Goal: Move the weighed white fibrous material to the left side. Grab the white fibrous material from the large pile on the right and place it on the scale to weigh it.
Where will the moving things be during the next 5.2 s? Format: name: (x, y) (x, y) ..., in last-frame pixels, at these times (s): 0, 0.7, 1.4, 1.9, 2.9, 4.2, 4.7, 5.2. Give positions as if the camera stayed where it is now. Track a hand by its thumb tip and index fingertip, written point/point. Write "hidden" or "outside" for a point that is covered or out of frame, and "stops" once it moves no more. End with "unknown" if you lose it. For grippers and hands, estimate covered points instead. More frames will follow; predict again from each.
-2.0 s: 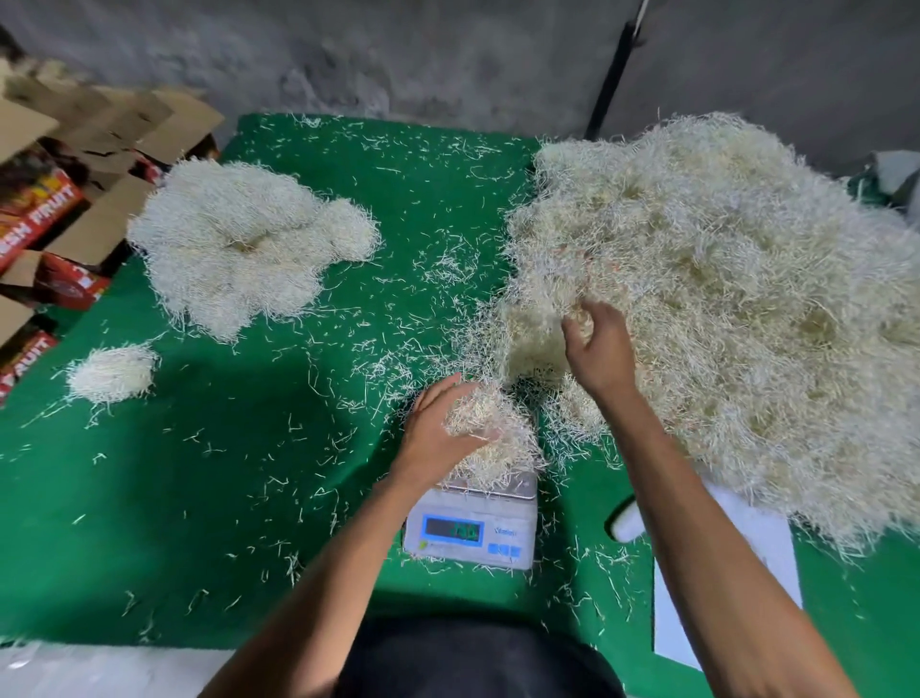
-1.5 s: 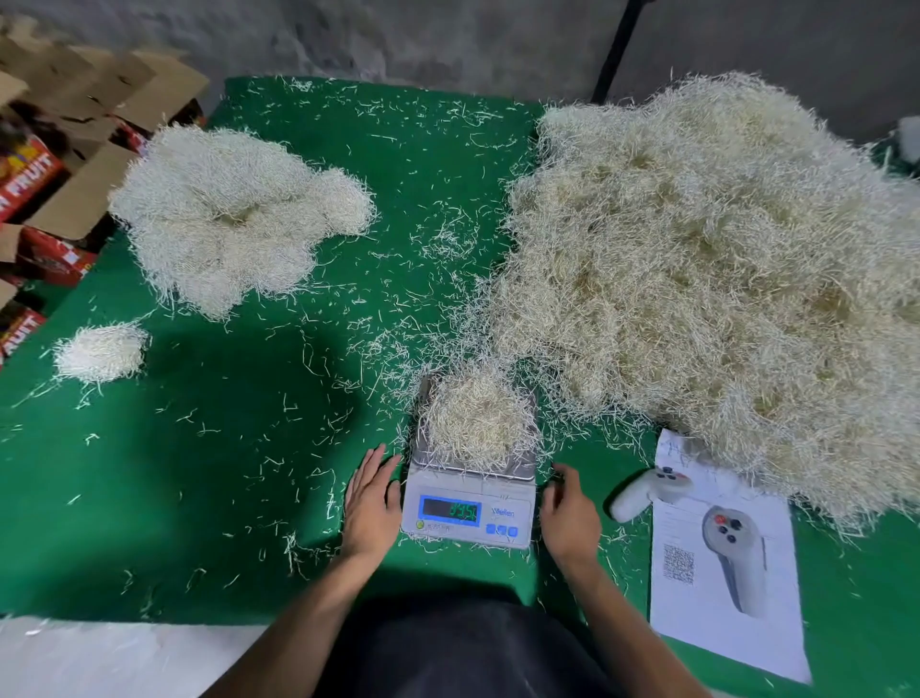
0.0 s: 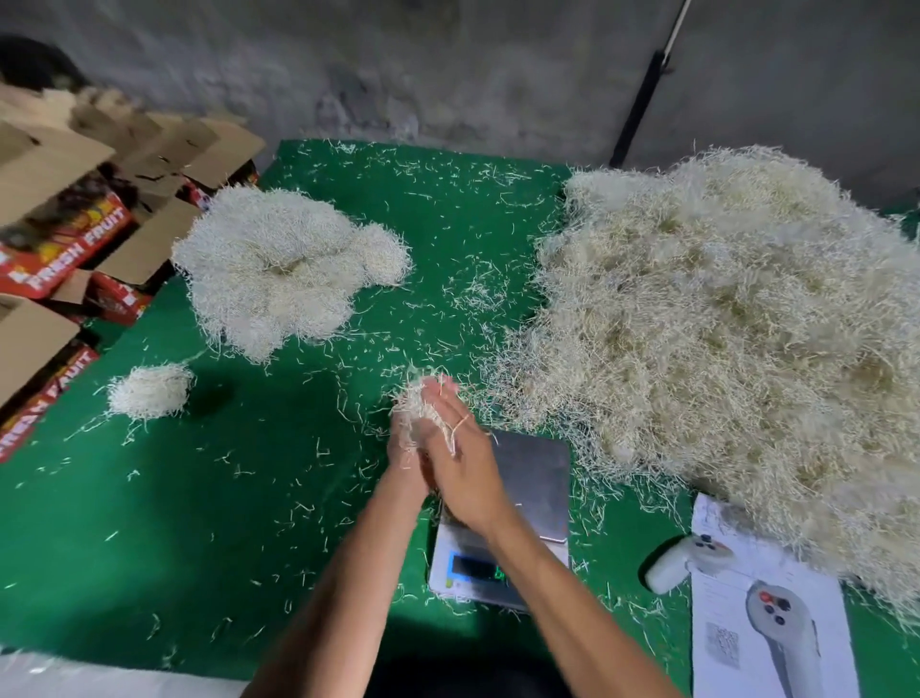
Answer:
bundle of white fibers: (425, 414) (428, 393) (250, 310) hidden hidden hidden hidden hidden
bundle of white fibers: hidden hidden hidden (552, 365) (485, 343) hidden (643, 274) (644, 306)
small clump of white fibers: hidden hidden hidden hidden hidden hidden (407, 358) (474, 386)
left hand: (441, 402)/(459, 397) (403, 356)/(435, 378) (399, 395)/(413, 393) (548, 363)/(534, 351) (460, 334)/(444, 312) unknown
right hand: (419, 416)/(425, 381) (421, 405)/(432, 392) (432, 387)/(447, 366) (549, 382)/(582, 356) (525, 303)/(506, 325) unknown

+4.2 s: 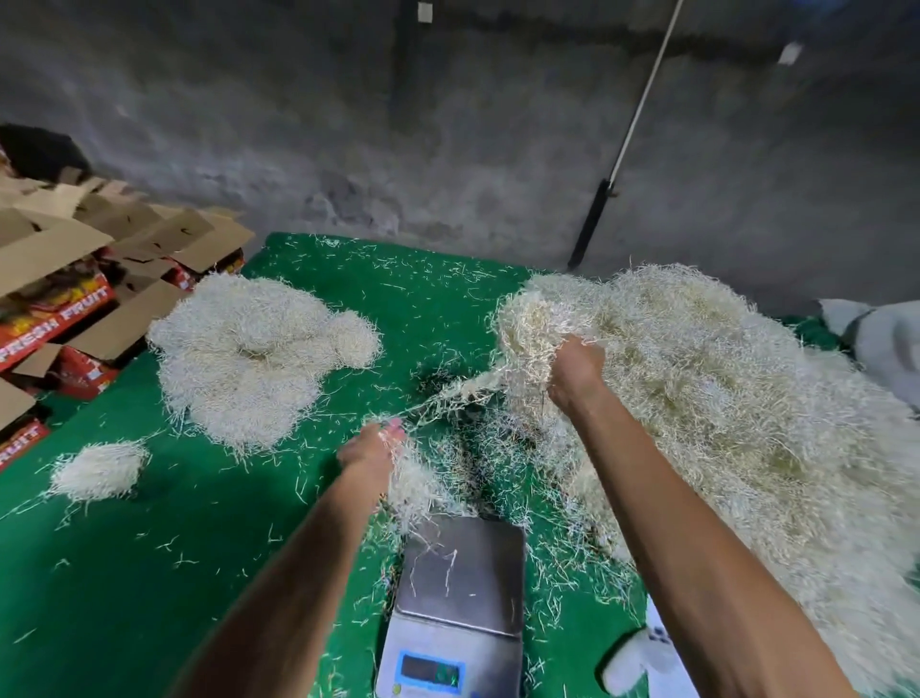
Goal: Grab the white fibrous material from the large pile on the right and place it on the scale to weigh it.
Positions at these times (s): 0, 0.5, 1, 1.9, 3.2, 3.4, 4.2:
bundle of white fibers: hidden (586, 368) (590, 396) (595, 249) (453, 319) (479, 392) (457, 549)
small clump of white fibers: hidden (366, 444) (425, 474) hidden (492, 465) stops

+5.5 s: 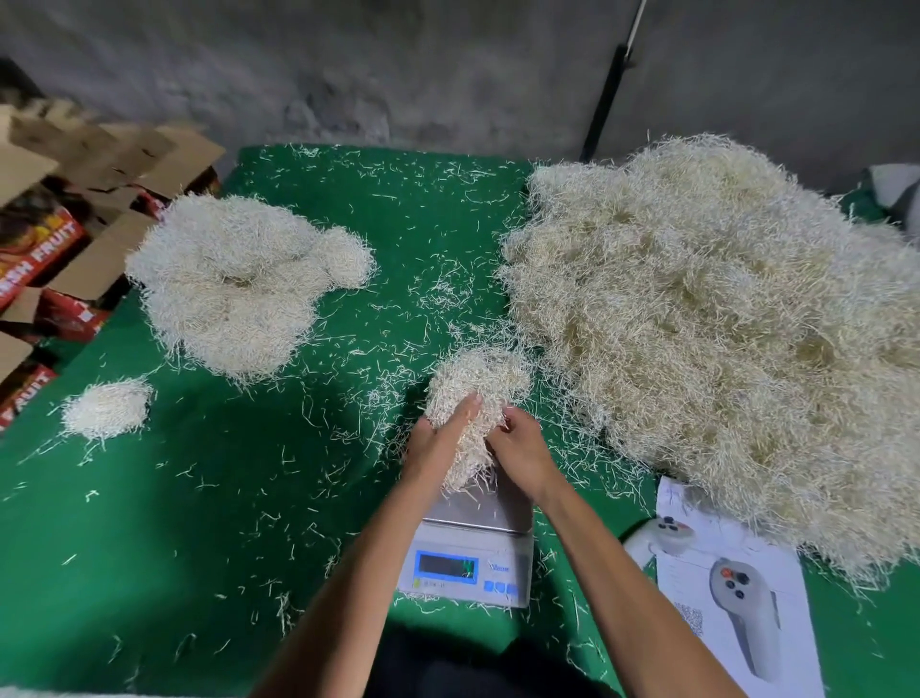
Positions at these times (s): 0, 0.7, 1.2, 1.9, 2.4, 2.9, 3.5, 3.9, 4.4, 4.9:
bundle of white fibers: (469, 417) (425, 424) (426, 439) (422, 435) (453, 409) (417, 435) (441, 421) (479, 422) (457, 452) (457, 452)
left hand: (476, 394)/(429, 412) (412, 415)/(426, 418) (411, 413)/(438, 421) (414, 405)/(429, 418) (466, 397)/(469, 397) (414, 410)/(422, 413) (453, 401)/(454, 408) (467, 433)/(444, 393) (379, 539)/(369, 501) (382, 552)/(374, 511)
right hand: (490, 438)/(486, 440) (588, 356)/(593, 355) (513, 421)/(543, 410) (563, 348)/(555, 346) (519, 346)/(512, 349) (605, 314)/(596, 310) (467, 370)/(429, 387) (485, 400)/(509, 396) (553, 552)/(562, 513) (547, 553)/(563, 515)

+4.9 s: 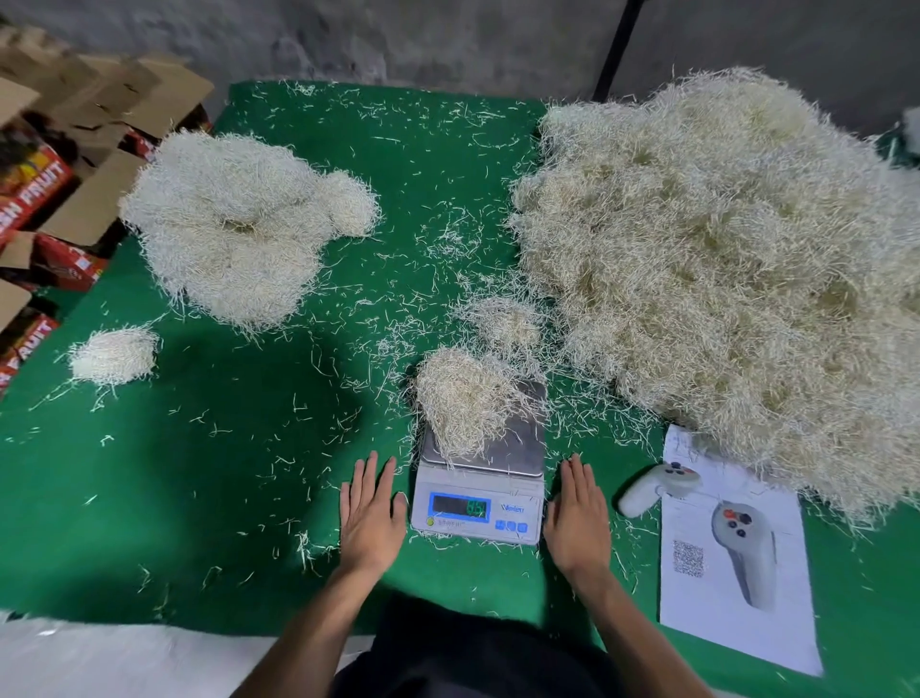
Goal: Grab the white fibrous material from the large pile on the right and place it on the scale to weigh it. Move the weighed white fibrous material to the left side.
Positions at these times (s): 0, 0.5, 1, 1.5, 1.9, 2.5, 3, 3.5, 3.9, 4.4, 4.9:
bundle of white fibers: (469, 400) (469, 400) (469, 400) (472, 415) (478, 415) (469, 409) (469, 409) (461, 389) (426, 380) (419, 344) (233, 273)
left hand: (396, 494)/(387, 456) (396, 493)/(388, 455) (472, 384)/(425, 337) (479, 403)/(477, 375) (501, 377)/(479, 335) (400, 470)/(397, 430) (401, 469)/(399, 431) (438, 383)/(447, 386) (422, 353)/(440, 359) (441, 373)/(435, 352) (344, 289)/(359, 311)
right hand: (556, 495)/(572, 460) (556, 497)/(571, 462) (533, 397)/(539, 365) (549, 289)/(544, 300) (588, 305)/(593, 283) (564, 472)/(571, 434) (570, 448)/(564, 443) (456, 366)/(476, 356) (430, 388)/(424, 354) (394, 320)/(404, 292) (427, 343)/(449, 357)

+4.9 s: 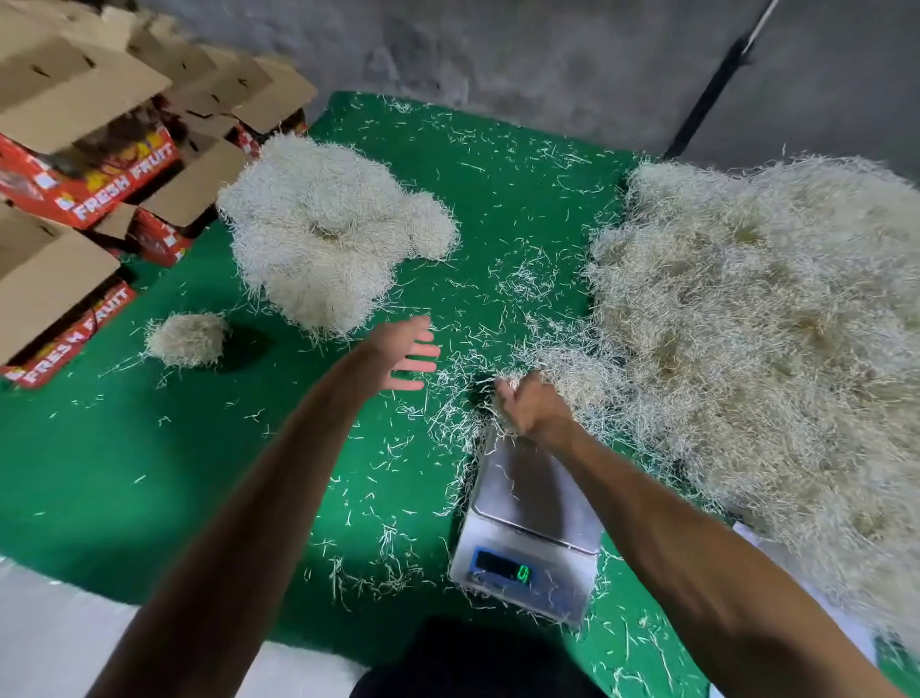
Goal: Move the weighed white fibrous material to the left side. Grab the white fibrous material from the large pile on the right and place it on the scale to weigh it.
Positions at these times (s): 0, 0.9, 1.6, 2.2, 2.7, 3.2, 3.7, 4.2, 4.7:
bundle of white fibers: hidden hidden (620, 411) (655, 344) (637, 289) (604, 348) (606, 255) (535, 287) (577, 347)
small clump of white fibers: (572, 383) (601, 391) hidden hidden hidden hidden hidden hidden hidden
left hand: (430, 322)/(437, 345) (599, 370)/(583, 363) (651, 366)/(623, 371) (642, 343)/(620, 320) (606, 283)/(576, 241) (644, 321)/(632, 333) (599, 215)/(584, 246) (561, 265)/(537, 251) (591, 318)/(580, 318)
right hand: (498, 388)/(516, 405) (604, 404)/(619, 388) (642, 401)/(635, 396) (703, 362)/(714, 361) (725, 386)/(745, 380) (771, 354)/(775, 366) (651, 324)/(687, 275) (708, 307)/(729, 312) (601, 351)/(645, 313)

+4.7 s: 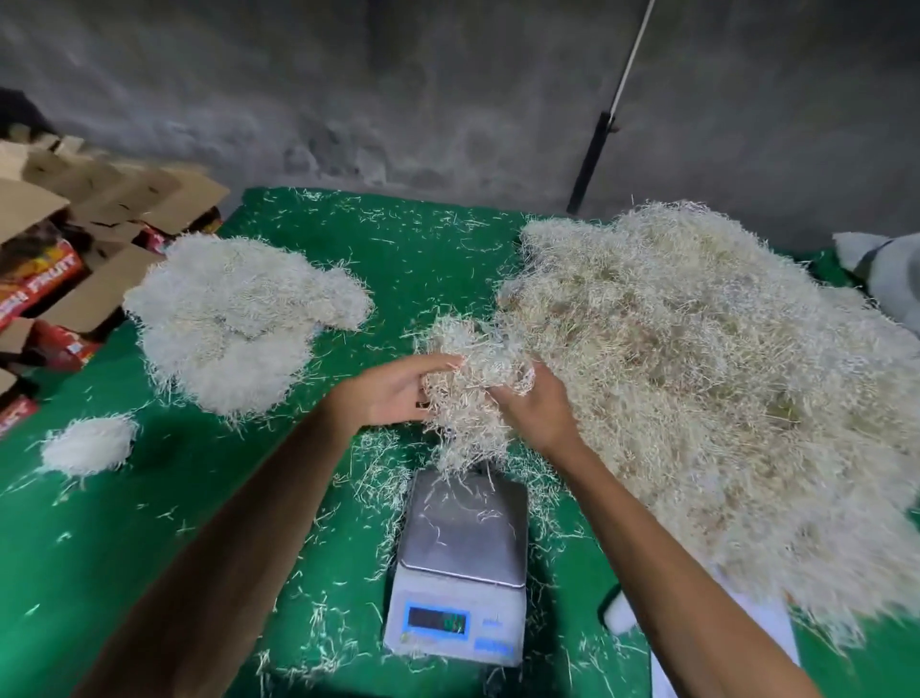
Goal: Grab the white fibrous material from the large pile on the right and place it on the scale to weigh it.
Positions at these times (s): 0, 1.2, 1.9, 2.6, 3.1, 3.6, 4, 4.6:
bundle of white fibers: (471, 389) (469, 510) (468, 510) (483, 513) stops
small tuft of white fibers: hidden hidden hidden (324, 539) (360, 411) (481, 385) hidden hidden
left hand: (463, 362)/(463, 362) (379, 600)/(378, 550) (440, 494)/(413, 454) (354, 541)/(336, 520) (347, 388)/(350, 397) (462, 396)/(468, 388) (370, 520)/(377, 499) (372, 582)/(374, 535)
right hand: (483, 389)/(520, 349) (541, 616)/(553, 577) (425, 509)/(451, 448) (451, 511)/(465, 474) (448, 508)/(467, 472) (494, 407)/(495, 388) (570, 498)/(569, 491) (553, 567)/(560, 531)

